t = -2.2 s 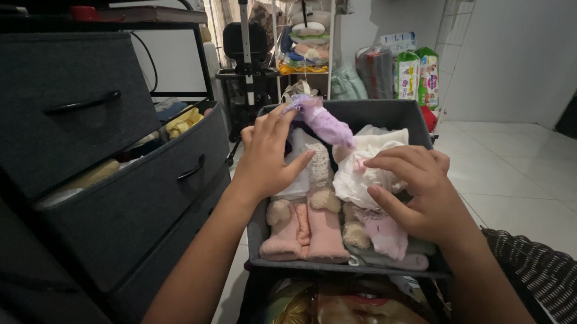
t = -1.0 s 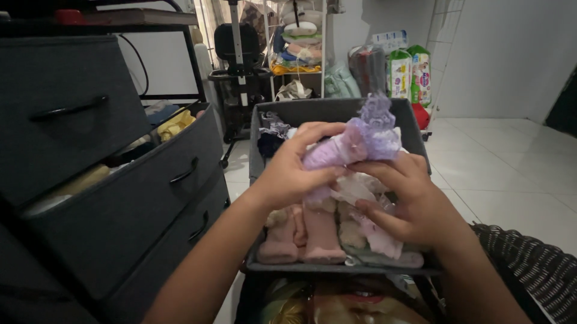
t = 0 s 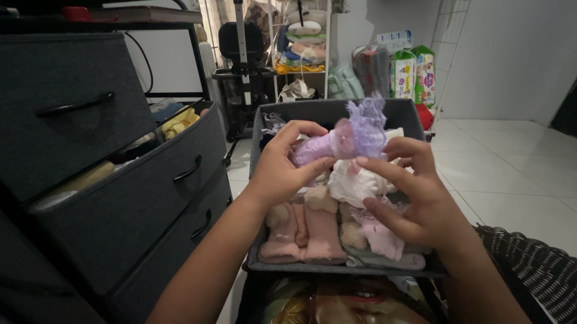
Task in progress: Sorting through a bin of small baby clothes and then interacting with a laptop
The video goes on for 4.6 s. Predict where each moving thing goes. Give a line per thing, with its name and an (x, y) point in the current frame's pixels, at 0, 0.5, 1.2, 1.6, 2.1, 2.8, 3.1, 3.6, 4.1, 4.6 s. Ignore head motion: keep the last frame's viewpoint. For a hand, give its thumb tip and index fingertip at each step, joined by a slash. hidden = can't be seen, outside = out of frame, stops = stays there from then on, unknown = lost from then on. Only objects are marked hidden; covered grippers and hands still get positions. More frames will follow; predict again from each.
lilac baby socks with lace frill: (343, 144) (358, 140) (357, 144) (360, 165) (362, 182) (361, 174) (359, 173) stops
left hand: (334, 160)/(326, 135) (331, 181)/(341, 131) (333, 169)/(338, 144) (338, 185)/(343, 159) (338, 198)/(343, 174) (339, 196)/(338, 165) (338, 196)/(335, 168) (339, 194)/(339, 164) (337, 196)/(337, 165) (336, 199)/(338, 168)
right hand: (365, 203)/(361, 164) (372, 196)/(382, 139) (370, 198)/(377, 140) (367, 201)/(377, 143) (367, 213)/(379, 161) (382, 189)/(395, 168) (386, 180)/(391, 171) (383, 178)/(371, 171) (371, 195)/(372, 151) (378, 194)/(382, 151)

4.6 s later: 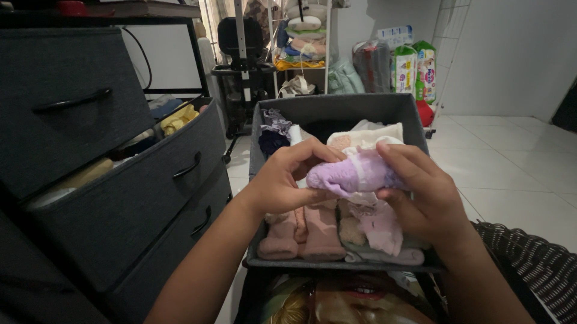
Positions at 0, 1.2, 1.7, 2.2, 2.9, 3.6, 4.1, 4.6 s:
lilac baby socks with lace frill: (357, 172) (358, 167) (357, 170) (358, 169) (356, 167) (362, 161) (334, 118) (344, 125)
left hand: (337, 196)/(338, 165) (338, 190)/(330, 171) (334, 180)/(316, 175) (331, 167)/(336, 153) (323, 156)/(323, 157) (325, 159)/(339, 149) (321, 146)/(307, 126) (321, 150)/(320, 125)
right hand: (379, 192)/(383, 148) (372, 187)/(384, 155) (383, 174)/(387, 168) (394, 172)/(386, 160) (387, 177)/(382, 165) (396, 165)/(397, 167) (412, 159)/(416, 139) (405, 162)/(411, 140)

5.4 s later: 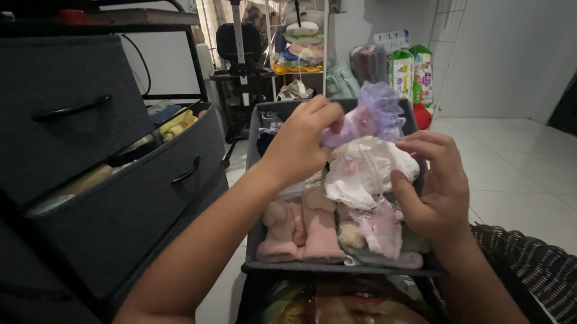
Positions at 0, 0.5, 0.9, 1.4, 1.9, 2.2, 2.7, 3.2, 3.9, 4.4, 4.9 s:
lilac baby socks with lace frill: (363, 121) (375, 125) (376, 133) (376, 135) (372, 140) stops
left hand: (319, 143)/(333, 135) (335, 143)/(347, 134) (340, 152)/(357, 146) (349, 150)/(358, 147) (348, 149)/(356, 143) (341, 152)/(352, 139) (320, 124)/(331, 112) (270, 142)/(273, 130) (277, 155)/(278, 121) (276, 147)/(278, 128) (270, 134)/(265, 122)
right hand: (398, 170)/(401, 149) (389, 174)/(393, 146) (364, 191)/(362, 162) (367, 184)/(368, 158) (364, 180)/(380, 134) (364, 179)/(380, 132) (372, 184)/(380, 139) (383, 187)/(377, 147) (402, 182)/(381, 143) (401, 182)/(380, 144) (395, 184)/(378, 145)

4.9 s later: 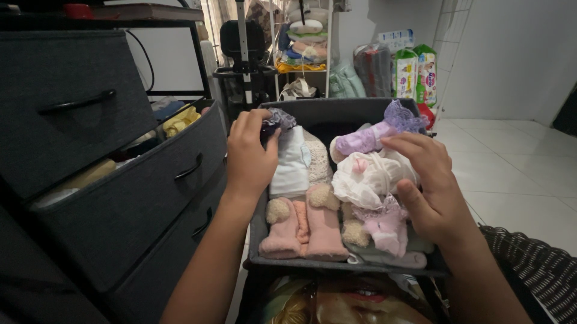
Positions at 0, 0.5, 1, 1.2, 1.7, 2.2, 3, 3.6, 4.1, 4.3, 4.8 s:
navy baby socks with gray ruffle: (277, 122) (301, 127) (312, 158) (316, 154) (357, 177) (365, 175) (363, 175) (372, 194) (351, 196) (355, 195) (359, 181)
left hand: (275, 131)/(270, 119) (303, 149)/(292, 135) (298, 156)/(279, 158) (304, 146)/(282, 153) (355, 159)/(324, 165) (349, 177)/(335, 165) (334, 183)/(345, 158) (358, 213)/(364, 167) (358, 212)/(360, 160) (354, 207)/(354, 160) (353, 199)/(355, 195)
right hand: (401, 181)/(383, 143) (394, 183)/(383, 143) (384, 185)/(392, 140) (385, 186)/(392, 141) (370, 245)/(382, 164) (393, 183)/(398, 165) (399, 181)/(424, 168) (397, 181)/(414, 181) (368, 183)/(373, 176) (376, 176)/(382, 169) (383, 159)/(385, 153)

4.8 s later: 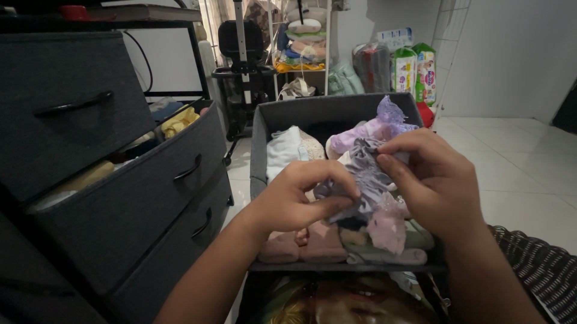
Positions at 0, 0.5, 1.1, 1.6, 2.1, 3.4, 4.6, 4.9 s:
navy baby socks with gray ruffle: (357, 182) (352, 171) (346, 174) (347, 173) (347, 174) (349, 172) (353, 169) (357, 167)
left hand: (351, 200)/(353, 196) (342, 187)/(350, 166) (341, 182)/(345, 157) (343, 178)/(338, 161) (326, 194)/(353, 150) (344, 182)/(348, 173) (348, 187)/(338, 161) (351, 181)/(345, 159)
right hand: (382, 159)/(383, 153) (378, 182)/(361, 154) (362, 203)/(353, 159) (360, 196)/(357, 159) (376, 183)/(368, 157) (373, 172)/(377, 154) (356, 190)/(360, 158) (368, 184)/(364, 161)

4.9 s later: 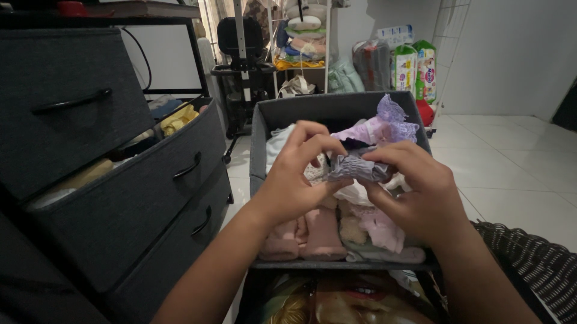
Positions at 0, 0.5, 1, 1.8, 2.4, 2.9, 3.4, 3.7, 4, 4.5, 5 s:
navy baby socks with gray ruffle: (357, 165) (356, 171) (360, 167) (347, 142) (355, 115) (368, 111) (367, 116) stops
left hand: (351, 179)/(345, 156) (349, 181)/(349, 164) (351, 185)/(350, 160) (339, 159)/(334, 140) (332, 113)/(353, 103) (358, 115)/(361, 114) (334, 109)/(370, 105) (324, 94)/(346, 90) (285, 141)/(294, 131) (283, 163)/(297, 151) (295, 171)/(297, 142)
right hand: (368, 181)/(364, 158) (360, 185)/(360, 163) (367, 184)/(390, 149) (420, 161)/(427, 139) (438, 170)/(428, 142) (434, 171)/(422, 145) (434, 174)/(415, 149) (432, 171)/(405, 154) (423, 183)/(390, 160) (433, 169)/(395, 159) (421, 173)/(387, 163)

